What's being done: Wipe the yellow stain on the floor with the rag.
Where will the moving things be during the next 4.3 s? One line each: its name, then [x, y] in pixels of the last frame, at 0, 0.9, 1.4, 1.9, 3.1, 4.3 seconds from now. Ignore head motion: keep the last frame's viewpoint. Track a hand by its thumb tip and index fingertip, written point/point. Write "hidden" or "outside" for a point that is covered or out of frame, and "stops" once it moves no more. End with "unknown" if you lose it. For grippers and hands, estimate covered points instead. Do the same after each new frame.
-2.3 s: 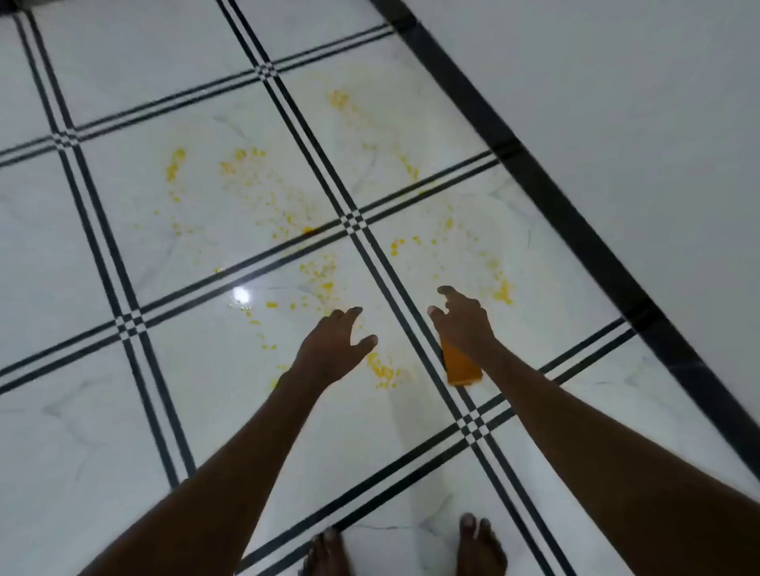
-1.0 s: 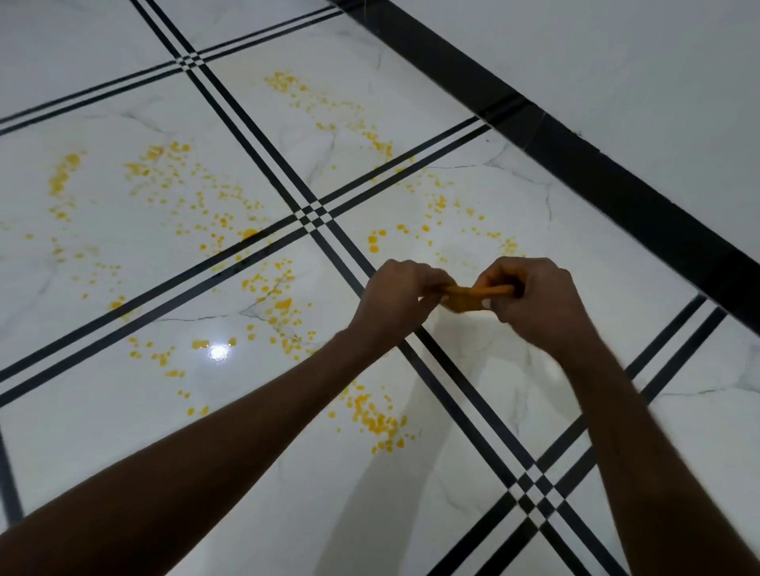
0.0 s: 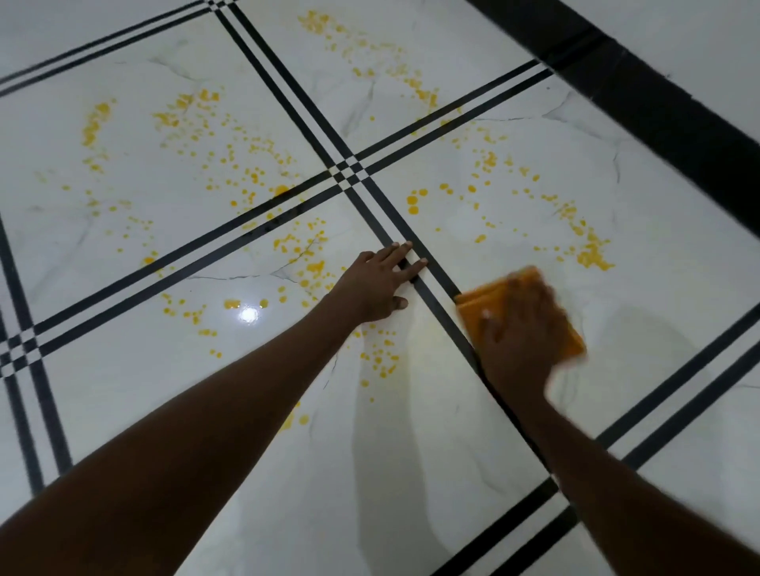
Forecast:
folded orange rag: [520, 321] [340, 331] [295, 345] [239, 354] [193, 396] [241, 310]
left hand: [406, 298]/[425, 253] [193, 410]/[152, 370] [174, 441]/[142, 389] [153, 465]/[107, 411] [104, 383]/[64, 358] [107, 382]/[61, 357]
right hand: [494, 316]/[527, 286] [317, 349]/[317, 304] [268, 366]/[267, 327] [214, 379]/[212, 337] [165, 428]/[147, 374] [208, 309]/[233, 265]

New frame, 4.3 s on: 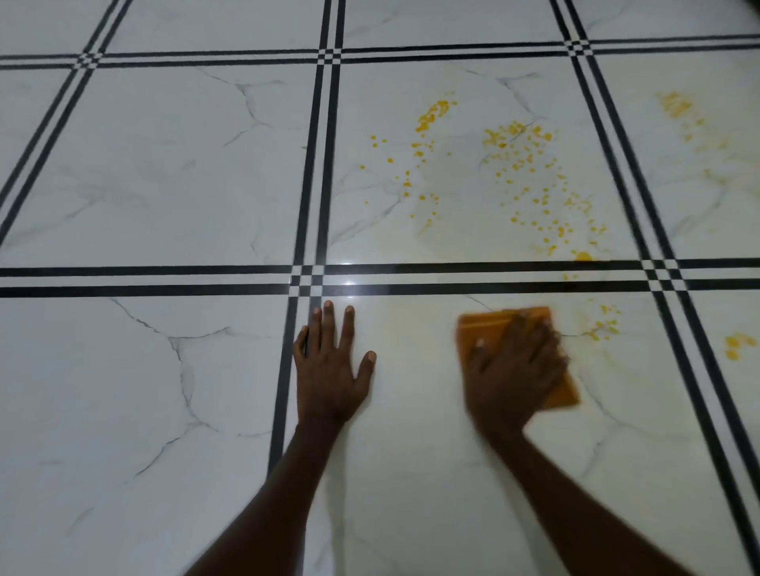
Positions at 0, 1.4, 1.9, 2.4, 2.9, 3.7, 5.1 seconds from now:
folded orange rag: [517, 361] [640, 354] [611, 424] [570, 500] [670, 416] [654, 566] [701, 444]
left hand: [368, 352]/[345, 309] [457, 342]/[438, 299] [457, 340]/[439, 300] [454, 340]/[438, 300] [508, 400]/[492, 347] [499, 398]/[489, 349] [591, 427]/[608, 343]
right hand: [485, 340]/[528, 314] [615, 322]/[666, 314] [573, 398]/[624, 374] [528, 486]/[568, 441] [633, 389]/[684, 371] [604, 546]/[657, 507] [745, 445]/[759, 456]

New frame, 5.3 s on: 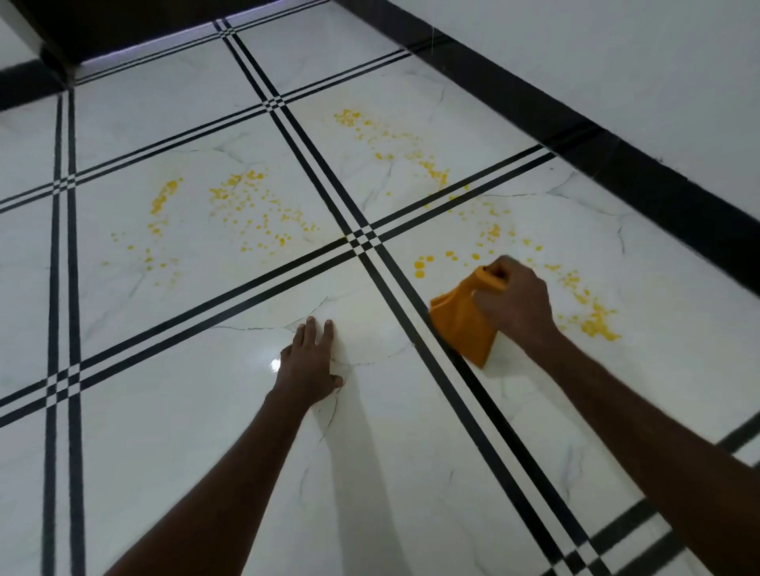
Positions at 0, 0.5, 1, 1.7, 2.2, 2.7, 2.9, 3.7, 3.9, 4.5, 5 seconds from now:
folded orange rag: [468, 316] [465, 346] [616, 310] [534, 304] [525, 310] [455, 314] [513, 267] [455, 269] [409, 256] [553, 236] [548, 247]
left hand: [341, 378]/[324, 317] [383, 359]/[363, 308] [447, 388]/[420, 327] [443, 393]/[422, 327] [437, 399]/[422, 322] [377, 306]/[360, 271] [381, 313]/[363, 270] [372, 298]/[354, 270] [371, 304]/[353, 272] [411, 286]/[394, 249] [414, 282]/[397, 244]
right hand: [477, 289]/[482, 285] [441, 360]/[443, 322] [577, 298]/[610, 282] [505, 311]/[517, 277] [494, 318]/[507, 280] [425, 335]/[429, 290] [477, 270]/[501, 251] [427, 282]/[446, 251] [392, 273]/[393, 237] [518, 234]/[553, 225] [520, 253]/[547, 234]

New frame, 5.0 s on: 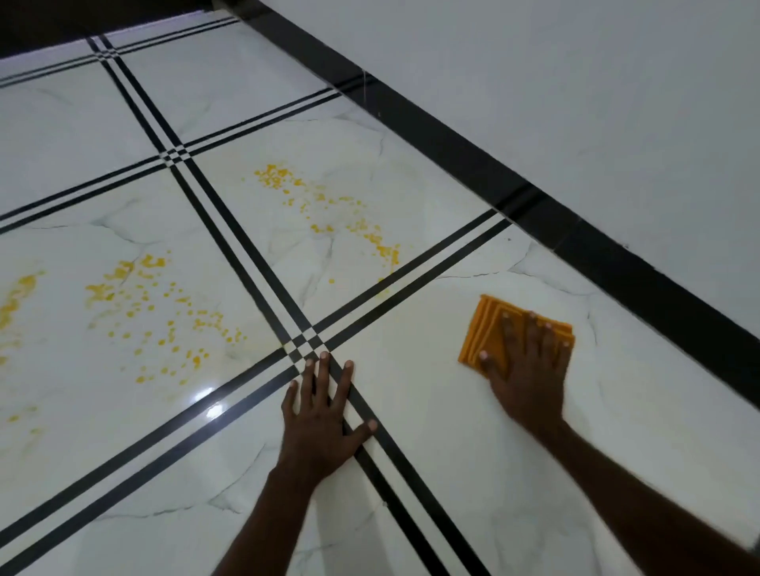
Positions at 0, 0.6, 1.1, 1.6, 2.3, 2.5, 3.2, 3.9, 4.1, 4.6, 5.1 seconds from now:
folded orange rag: [518, 344] [469, 320] [480, 332] [529, 363] [484, 332] [376, 342] [301, 430] [291, 379] [290, 376] [82, 349] outside
left hand: [374, 417]/[346, 359] [372, 420]/[345, 360] [371, 419]/[344, 359] [372, 421]/[343, 361] [334, 460]/[293, 406] [313, 466]/[271, 396] [255, 520]/[206, 433] [191, 480]/[180, 438] [136, 466]/[133, 421] [89, 392]/[80, 309] outside
right hand: [489, 354]/[513, 325] [437, 332]/[462, 298] [451, 347]/[469, 309] [501, 377]/[522, 339] [449, 344]/[474, 315] [345, 366]/[364, 320] [274, 471]/[278, 405] [310, 435]/[316, 398] [314, 391]/[318, 389] [71, 270]/[75, 291] outside

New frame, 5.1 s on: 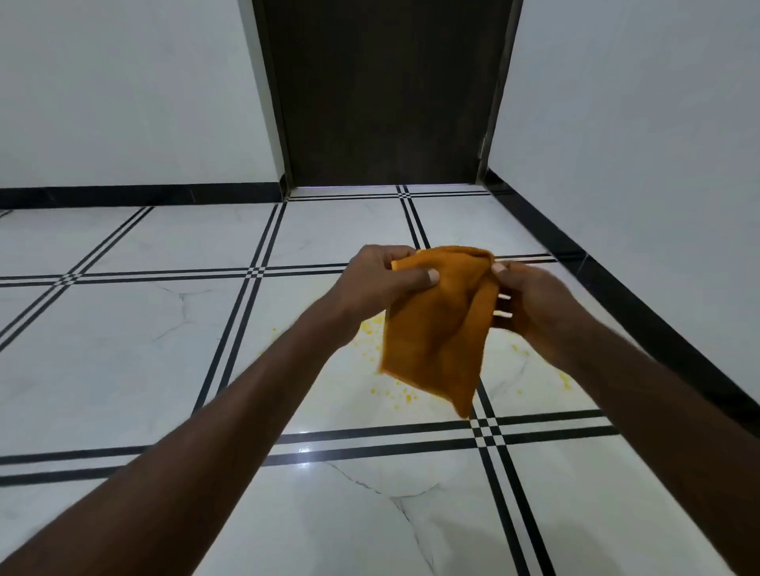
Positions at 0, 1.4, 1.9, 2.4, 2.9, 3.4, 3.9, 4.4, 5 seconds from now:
folded orange rag: [438, 325] [390, 376] [346, 350] [334, 407] [321, 420] [332, 371] [300, 340] [278, 360] [288, 399]
left hand: [437, 267]/[431, 268] [355, 339]/[350, 324] [309, 339]/[314, 331] [244, 420]/[234, 398] [239, 387]/[221, 367] stops
right hand: [495, 261]/[473, 268] [424, 336]/[417, 328] [378, 326]/[376, 320] [348, 402]/[353, 407] [301, 427]/[316, 391] [314, 369]/[331, 346] [283, 343]/[291, 321] [262, 365]/[268, 339] [268, 415]/[271, 383]

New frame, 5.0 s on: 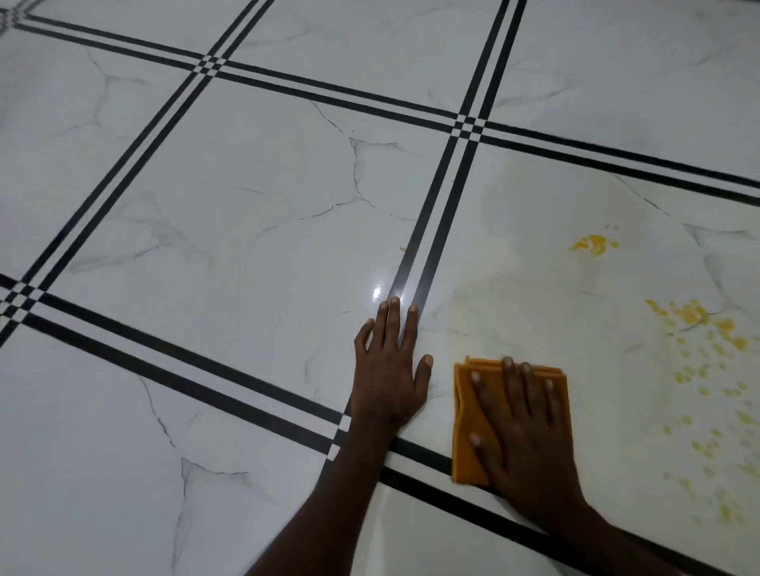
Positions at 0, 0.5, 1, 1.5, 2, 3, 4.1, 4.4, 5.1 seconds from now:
folded orange rag: [512, 424] [525, 402] [528, 412] [576, 354] [645, 329] [662, 249] outside [668, 411] [675, 383]
left hand: [428, 354]/[409, 306] [426, 355]/[410, 309] [404, 310]/[386, 274] [401, 311]/[383, 274] [477, 297]/[452, 260] [477, 295]/[452, 255] [561, 354]/[548, 299] [557, 353]/[546, 300] [595, 384]/[544, 303]
right hand: [473, 433]/[485, 375] [488, 408]/[500, 352] [490, 414]/[506, 358] [545, 346]/[578, 307] [611, 317]/[647, 288] [641, 234]/[671, 214] [756, 513]/outside [638, 396]/[689, 365] [634, 372]/[683, 336]

